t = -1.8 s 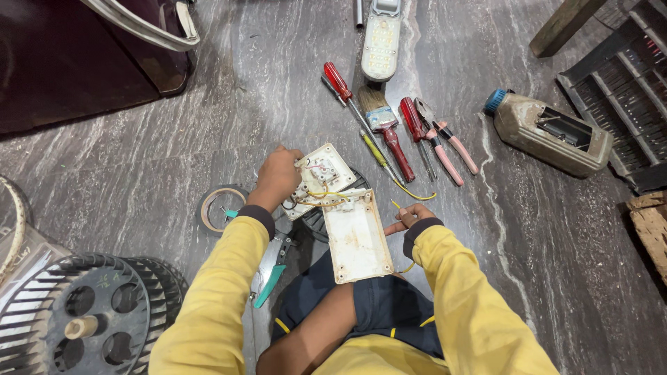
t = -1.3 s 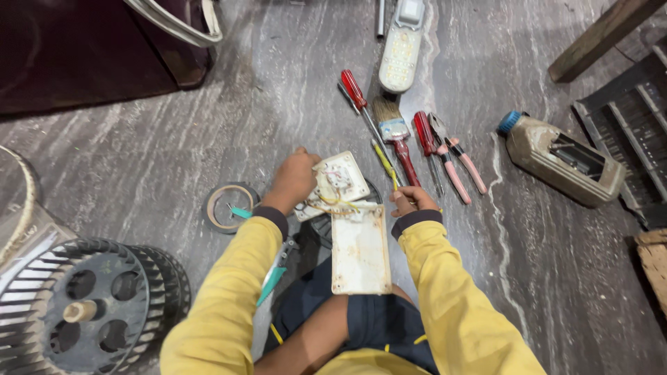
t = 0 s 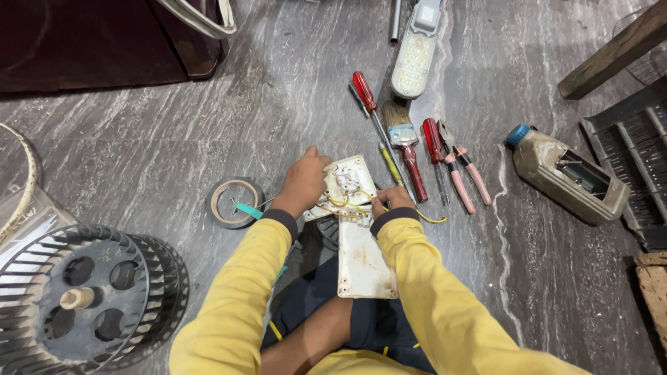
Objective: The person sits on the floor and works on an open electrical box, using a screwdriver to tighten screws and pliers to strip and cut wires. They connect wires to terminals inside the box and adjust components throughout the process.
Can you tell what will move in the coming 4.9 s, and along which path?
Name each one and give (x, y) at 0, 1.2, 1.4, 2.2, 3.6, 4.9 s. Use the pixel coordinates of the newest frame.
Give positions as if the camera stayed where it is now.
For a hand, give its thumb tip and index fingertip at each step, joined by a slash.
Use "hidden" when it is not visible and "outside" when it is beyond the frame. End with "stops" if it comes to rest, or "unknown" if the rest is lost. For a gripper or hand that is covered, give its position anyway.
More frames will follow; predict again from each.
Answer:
green-handled screwdriver: (268, 201) (270, 202) (271, 201) hidden (372, 140) (373, 165)
left hand: (320, 178)/(331, 166) (324, 176)/(331, 165) (323, 176)/(331, 164) (323, 178)/(331, 165) (374, 144)/(382, 127) (366, 166)/(394, 141)
right hand: (376, 200)/(379, 199) (370, 201)/(372, 199) (370, 204)/(374, 200) (367, 202)/(374, 198) (364, 204)/(364, 169) (366, 204)/(368, 200)

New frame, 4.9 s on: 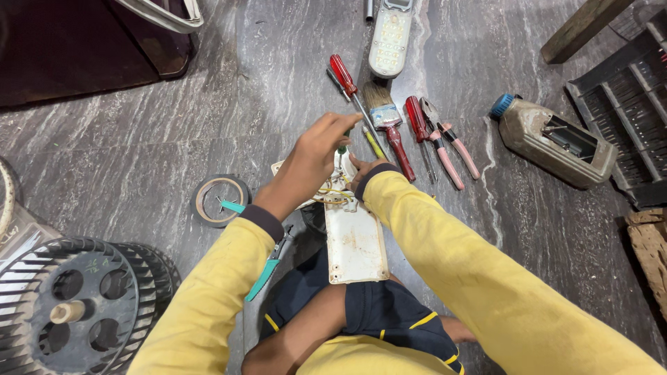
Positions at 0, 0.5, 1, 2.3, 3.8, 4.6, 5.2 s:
green-handled screwdriver: (343, 144) (339, 135) (327, 140) (350, 131) (348, 135) hidden hidden
left hand: (336, 145)/(360, 114) (345, 139)/(343, 121) (311, 138)/(327, 117) (360, 144)/(362, 128) (359, 141)/(358, 124) (356, 153)/(359, 134) (359, 148)/(350, 133)
right hand: (351, 188)/(354, 184) (353, 190)/(348, 183) (349, 190)/(353, 158) (349, 185)/(352, 166) (343, 186)/(344, 185) (342, 187)/(350, 188) (344, 185)/(350, 181)

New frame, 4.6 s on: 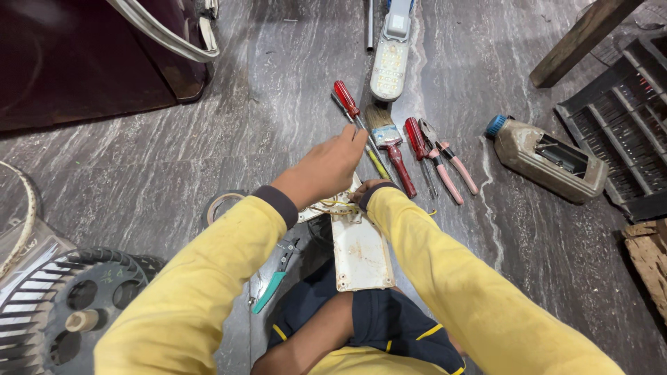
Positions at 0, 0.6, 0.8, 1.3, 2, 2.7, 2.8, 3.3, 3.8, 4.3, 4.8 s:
white switch plate with wiring: (333, 203) (337, 198) (336, 200) (335, 199) (329, 200) (327, 201) (326, 200) (332, 198) (327, 187) stops
green-handled screwdriver: hidden hidden hidden hidden hidden hidden hidden hidden (286, 111) (260, 192) (263, 193)
left hand: (359, 160)/(361, 143) (361, 156)/(353, 142) (360, 158)/(357, 142) (355, 154)/(352, 139) (341, 161)/(354, 142) (342, 162)/(349, 142) (342, 156)/(349, 138) (353, 146)/(346, 132) (323, 135)/(338, 117) (326, 170)/(322, 164) (325, 171)/(324, 158)
right hand: (345, 198)/(353, 199) (347, 195)/(353, 191) (345, 195)/(352, 191) (352, 197)/(358, 193) (348, 196)/(355, 190) (346, 217)/(359, 195) (361, 226)/(367, 196) (349, 217)/(367, 193) (341, 195)/(367, 187) (340, 191)/(368, 188) (344, 188)/(354, 187)

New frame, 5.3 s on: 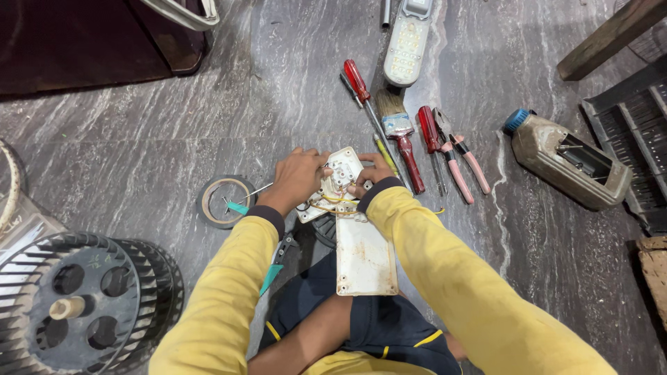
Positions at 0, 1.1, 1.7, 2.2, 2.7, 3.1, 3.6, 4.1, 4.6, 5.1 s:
white switch plate with wiring: (332, 184) (322, 166) (328, 171) (333, 170) (316, 175) (322, 173) (341, 178) (340, 178) (341, 180) (339, 184)
green-handled screwdriver: (263, 189) (297, 170) (326, 172) (297, 170) (307, 182) (291, 186) (272, 192) (274, 188) (270, 196) hidden
yellow wire piece: hidden hidden (366, 198) (369, 196) (364, 193) (360, 190) (358, 186) (356, 186) (401, 198) (442, 208)
left hand: (330, 170)/(331, 159) (353, 199)/(362, 195) (354, 197)/(357, 189) (351, 189)/(354, 185) (362, 187)/(374, 171) (349, 182)/(364, 168) (341, 166)/(330, 153) (342, 166)/(330, 156) (336, 168)/(328, 158) (337, 168)/(353, 154)
right hand: (347, 190)/(357, 187) (359, 183)/(357, 162) (357, 180)/(358, 168) (359, 177)/(360, 169) (351, 183)/(350, 177) (357, 178)/(365, 167) (358, 186)/(369, 173) (358, 186)/(362, 181) (365, 186)/(364, 181) (447, 202)/(444, 199)

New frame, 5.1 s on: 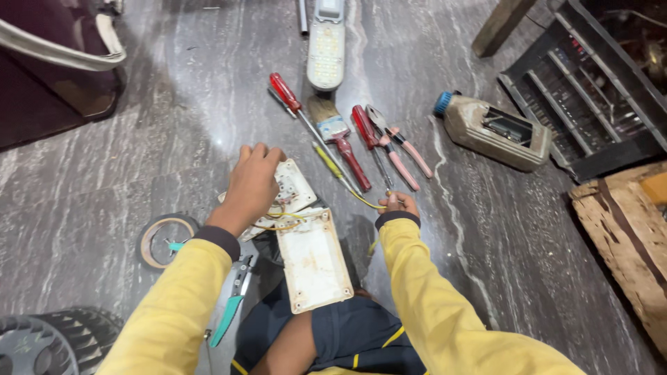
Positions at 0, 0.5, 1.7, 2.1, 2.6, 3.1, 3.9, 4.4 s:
white switch plate with wiring: (281, 193) (259, 204) stops
pink-handled pliers: (391, 140) (391, 140) (393, 155) (410, 181) (440, 228) (432, 244) (421, 242) (424, 254)
yellow wire piece: (389, 195) (430, 208) (459, 256) (463, 264) (465, 272) (451, 276) stops
left hand: (270, 176)/(284, 160) (377, 214)/(380, 212) (416, 172)/(404, 159) (412, 188)/(400, 190) (437, 235)/(421, 224) (425, 246)/(408, 232) (418, 245)/(423, 236) (416, 268)/(418, 242)
right hand: (392, 187)/(389, 185) (430, 205)/(426, 203) (462, 255)/(459, 251) (468, 260)/(463, 261) (459, 265)/(462, 256) (452, 260)/(442, 261) (453, 259)/(444, 258) (460, 256)/(455, 256)

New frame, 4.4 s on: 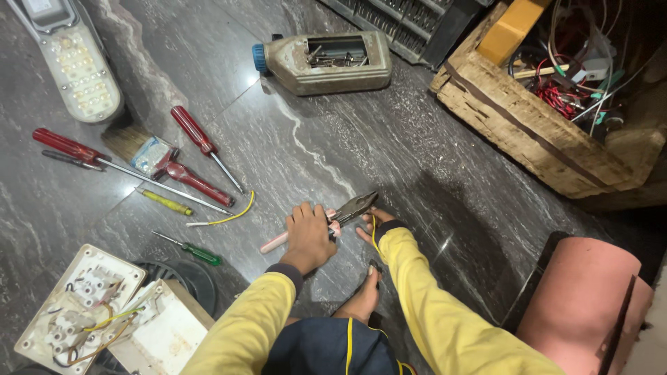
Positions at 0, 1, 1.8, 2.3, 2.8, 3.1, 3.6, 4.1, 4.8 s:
pink-handled pliers: (336, 220) (340, 181) (346, 140) (322, 190) (288, 181) (296, 196) (310, 206) (305, 210) (307, 213)
yellow wire piece: (374, 229) (400, 179) (416, 133) (374, 176) (339, 240) (357, 222) (368, 221) (371, 219) (365, 213)
left hand: (329, 245)/(318, 216) (341, 190)/(338, 177) (335, 170)/(334, 156) (311, 205)/(314, 184) (279, 198)/(279, 177) (281, 210)/(289, 185) (287, 223)/(305, 189) (283, 226)/(305, 194) (287, 229)/(307, 198)
right hand: (369, 202)/(365, 204) (391, 154)/(383, 153) (420, 112)/(404, 114) (377, 181)/(368, 180) (335, 222)/(328, 229) (355, 202)/(346, 209) (366, 200)/(356, 192) (369, 194)/(363, 201) (367, 203)/(360, 192)

